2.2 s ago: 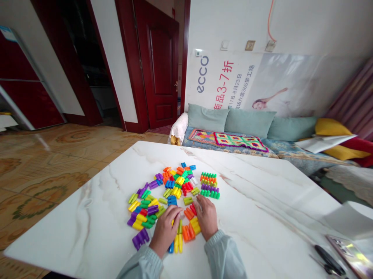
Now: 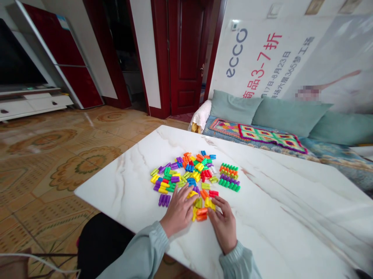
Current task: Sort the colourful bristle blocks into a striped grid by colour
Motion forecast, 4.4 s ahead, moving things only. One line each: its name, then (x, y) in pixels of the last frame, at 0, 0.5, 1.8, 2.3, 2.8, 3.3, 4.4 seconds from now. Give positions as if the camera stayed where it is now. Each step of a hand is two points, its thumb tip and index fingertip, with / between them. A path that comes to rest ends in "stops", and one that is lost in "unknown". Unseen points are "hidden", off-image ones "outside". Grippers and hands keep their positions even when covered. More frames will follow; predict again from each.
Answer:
yellow bristle block: (210, 204) (210, 205) hidden (224, 187) stops
orange bristle block: (202, 214) (204, 216) (207, 207) stops
left hand: (191, 207)/(200, 196) (205, 203)/(211, 193) (206, 211)/(209, 195) (204, 204)/(208, 195) (176, 181)/(180, 173) (179, 181)/(185, 173) (191, 196)/(197, 188)
right hand: (210, 208)/(211, 201) (211, 211)/(212, 203) (220, 190)/(219, 188) (211, 195)/(208, 195) stops

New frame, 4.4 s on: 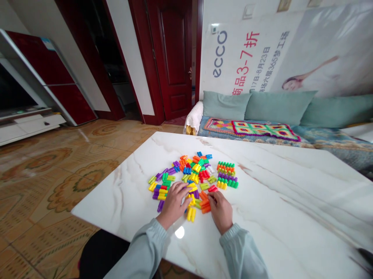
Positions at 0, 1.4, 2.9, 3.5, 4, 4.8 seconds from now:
yellow bristle block: (192, 187) (236, 190) (232, 189) stops
left hand: (191, 199)/(195, 190) (197, 214)/(199, 197) (184, 185)/(188, 178) (164, 196)/(174, 185) (173, 193)/(184, 187) (176, 192)/(188, 185)
right hand: (210, 197)/(207, 196) (234, 191)/(239, 189) (202, 205)/(197, 197) stops

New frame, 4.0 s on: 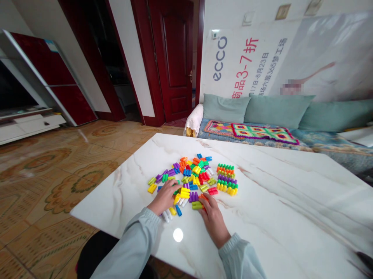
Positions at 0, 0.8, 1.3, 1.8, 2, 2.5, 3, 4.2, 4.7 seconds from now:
red bristle block: hidden hidden hidden (189, 191) (190, 195) (189, 196) (187, 203) hidden hidden
green bristle block: hidden hidden (179, 179) (185, 184) (186, 185) (186, 186) (184, 184) (189, 193) (194, 176)
lime bristle block: hidden hidden (181, 171) (183, 176) (184, 177) (185, 178) (182, 176) hidden hidden
yellow bristle block: hidden hidden hidden (182, 192) (182, 197) (182, 197) (181, 194) (184, 202) (183, 198)
left hand: (173, 194)/(184, 188) (176, 194)/(188, 186) (183, 178)/(179, 168) (177, 179)/(182, 173) (186, 189)/(183, 174) (188, 186)/(185, 173) (186, 185)/(184, 174) (186, 184)/(189, 182) (181, 181)/(191, 181)
right hand: (202, 207)/(198, 199) (200, 206)/(197, 200) (201, 205)/(197, 200) (202, 206)/(198, 200) (203, 205)/(198, 200) (199, 190)/(198, 186) (187, 202)/(190, 210) (188, 192)/(188, 191) (196, 182)/(198, 175)

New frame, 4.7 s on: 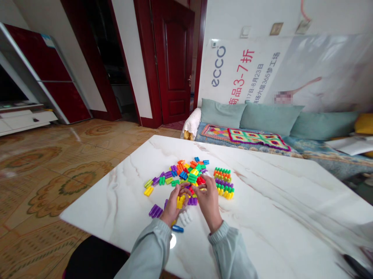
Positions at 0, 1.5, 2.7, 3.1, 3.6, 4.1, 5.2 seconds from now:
red bristle block: (211, 194) (211, 194) (211, 194) (212, 219) (219, 208) (219, 197) (216, 195)
yellow bristle block: (181, 201) (213, 211) (199, 216) stops
left hand: (179, 184)/(189, 185) (196, 205)/(200, 208) (192, 199)/(198, 197) stops
right hand: (194, 186)/(196, 178) (214, 203)/(212, 203) (217, 203)/(214, 203) (212, 223)/(211, 210) (220, 209)/(217, 209) (220, 198)/(220, 195) unknown

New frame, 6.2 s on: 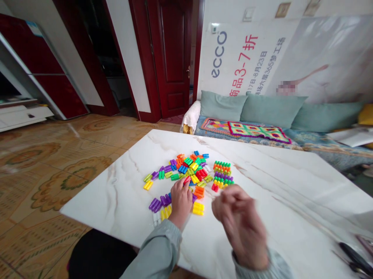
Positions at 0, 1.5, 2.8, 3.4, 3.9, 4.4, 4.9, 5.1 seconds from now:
red bristle block: (187, 181) (223, 190) stops
left hand: (189, 190)/(192, 182) (193, 192)/(198, 189) (183, 223)/(188, 213) (177, 223)/(174, 198) (192, 176)/(191, 161) (192, 168)/(198, 161) (191, 179)/(196, 177) (203, 180)/(210, 171)
right hand: (229, 207)/(215, 200) (224, 192)/(224, 189) (199, 201)/(197, 198) (200, 200)/(200, 197) (199, 198)/(199, 199) (200, 197)/(199, 201) stops

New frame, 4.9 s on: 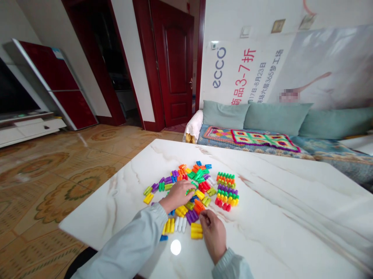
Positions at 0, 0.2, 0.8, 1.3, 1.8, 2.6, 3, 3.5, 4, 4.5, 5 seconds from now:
red bristle block: (206, 186) (206, 188) (197, 196) (199, 217) (222, 216) (233, 209) stops
left hand: (193, 192)/(198, 189) (205, 193)/(213, 184) (197, 199)/(198, 192) (197, 221)/(199, 212) (202, 224)/(205, 219) (202, 224)/(206, 219) (201, 223)/(206, 220) (202, 223)/(207, 219) (202, 223)/(207, 219) (200, 222)/(206, 219) (196, 192)/(202, 185)
right hand: (202, 214)/(200, 217) (203, 215)/(200, 218) (206, 210)/(202, 206) (201, 221)/(204, 215) (226, 219)/(226, 216) (238, 208)/(237, 204) (235, 211)/(236, 207) (228, 205)/(228, 203) (228, 204)/(228, 200) (207, 214)/(204, 215) (206, 216)/(203, 219)

